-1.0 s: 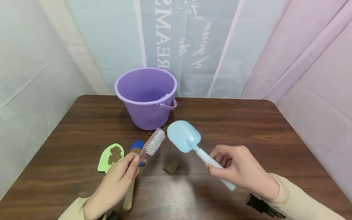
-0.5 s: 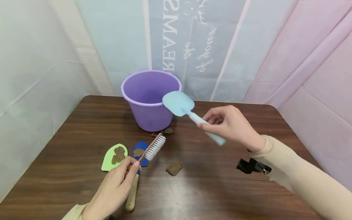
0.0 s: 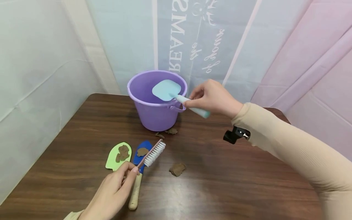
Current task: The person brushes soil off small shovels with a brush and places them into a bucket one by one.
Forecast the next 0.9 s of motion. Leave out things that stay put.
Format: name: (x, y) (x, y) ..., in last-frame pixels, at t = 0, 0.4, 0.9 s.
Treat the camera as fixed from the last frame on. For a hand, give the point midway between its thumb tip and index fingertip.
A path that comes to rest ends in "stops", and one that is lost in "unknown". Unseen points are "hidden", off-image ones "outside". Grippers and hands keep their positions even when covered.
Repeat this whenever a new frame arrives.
light blue plastic shovel: (176, 96) (170, 92) (164, 89)
right hand: (190, 105) (180, 98) (173, 92)

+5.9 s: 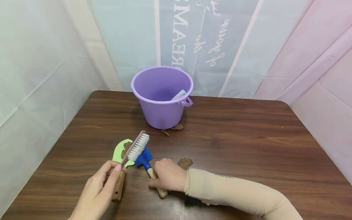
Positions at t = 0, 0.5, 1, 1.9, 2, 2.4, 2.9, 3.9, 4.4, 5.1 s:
pink brush with white bristles: (129, 153) (129, 153) (145, 153) (172, 159) (175, 159) (176, 158) (169, 152) (180, 161) (175, 157) (171, 153)
dark blue shovel with pale wooden handle: (147, 166) (156, 163) (177, 164) (198, 167) (199, 166) (200, 167) stops
small flat brown soil clump: (146, 149) (145, 149) (164, 149) (183, 148) (184, 147) (185, 146) (188, 149) (187, 147) (185, 144) (180, 141)
left hand: (122, 170) (124, 169) (138, 166) (166, 171) (168, 171) (169, 170) (163, 162) (173, 172) (168, 168) (163, 162)
right hand: (157, 184) (169, 179) (192, 184) (214, 189) (215, 189) (217, 190) (218, 191) stops

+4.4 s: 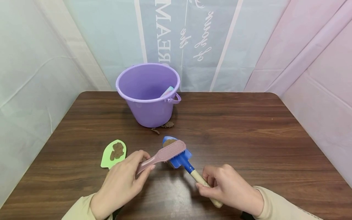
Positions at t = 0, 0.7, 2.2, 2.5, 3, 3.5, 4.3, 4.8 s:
pink brush with white bristles: (161, 156) (156, 153) (160, 152) (152, 145) (148, 147) (160, 166) (154, 158) (147, 146)
small flat brown soil clump: (169, 143) (164, 140) (151, 139) stops
left hand: (153, 168) (148, 162) (156, 160) (147, 152) (144, 154) (159, 174) (155, 164) (147, 155)

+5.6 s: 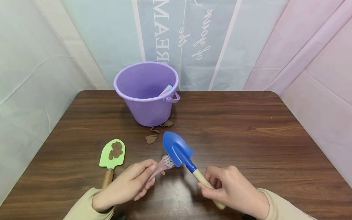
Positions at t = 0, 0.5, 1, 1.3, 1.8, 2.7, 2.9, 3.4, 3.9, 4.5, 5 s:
pink brush with white bristles: (160, 167) (148, 146) (163, 172) (160, 169) (147, 146) (141, 149) (141, 153) (136, 160) (129, 166) (127, 168) (126, 170)
dark blue shovel with pale wooden handle: (190, 164) (189, 168) (187, 163) (187, 166) (189, 169) (188, 151) (187, 139) (176, 119) (165, 106) (159, 94) (156, 87)
left hand: (161, 174) (146, 155) (161, 179) (160, 176) (146, 155) (134, 161) (134, 164) (129, 172) (122, 178) (119, 180) (117, 183)
right hand: (207, 189) (207, 193) (204, 188) (204, 191) (207, 194) (206, 174) (205, 161) (195, 136) (182, 121) (176, 100) (171, 91)

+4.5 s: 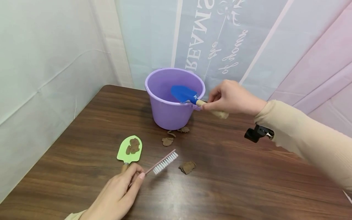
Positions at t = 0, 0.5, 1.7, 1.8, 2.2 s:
pink brush with white bristles: (155, 167) (154, 168) (147, 168) (147, 166) (144, 167)
dark blue shovel with pale wooden handle: (194, 100) (191, 93) (176, 98) (175, 98) (172, 100)
left hand: (147, 177) (145, 180) (138, 180) stops
right hand: (210, 109) (205, 99) (188, 98) (187, 98) (184, 99)

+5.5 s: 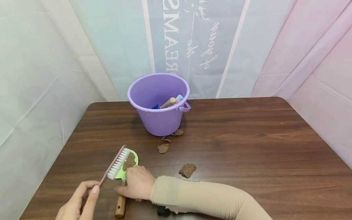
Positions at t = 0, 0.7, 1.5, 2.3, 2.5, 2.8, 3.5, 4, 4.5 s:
pink brush with white bristles: (108, 170) (113, 173) (117, 166) (150, 162) (159, 162) (167, 163) (167, 160) (164, 155) (155, 146)
green shovel with wooden handle: (124, 179) (126, 183) (144, 180) (179, 167) (184, 167) (189, 167) (192, 169) stops
lobed brown soil clump: (129, 161) (117, 164) (134, 166) (166, 149) (169, 146) (174, 146) (176, 145) (178, 148) (179, 144)
left hand: (99, 186) (102, 188) (108, 182) (142, 175) (151, 174) (160, 173) (161, 168) (154, 162) (145, 156)
right hand: (124, 193) (130, 192) (154, 190) (189, 178) (194, 178) (198, 179) (203, 182) (204, 182) (205, 183)

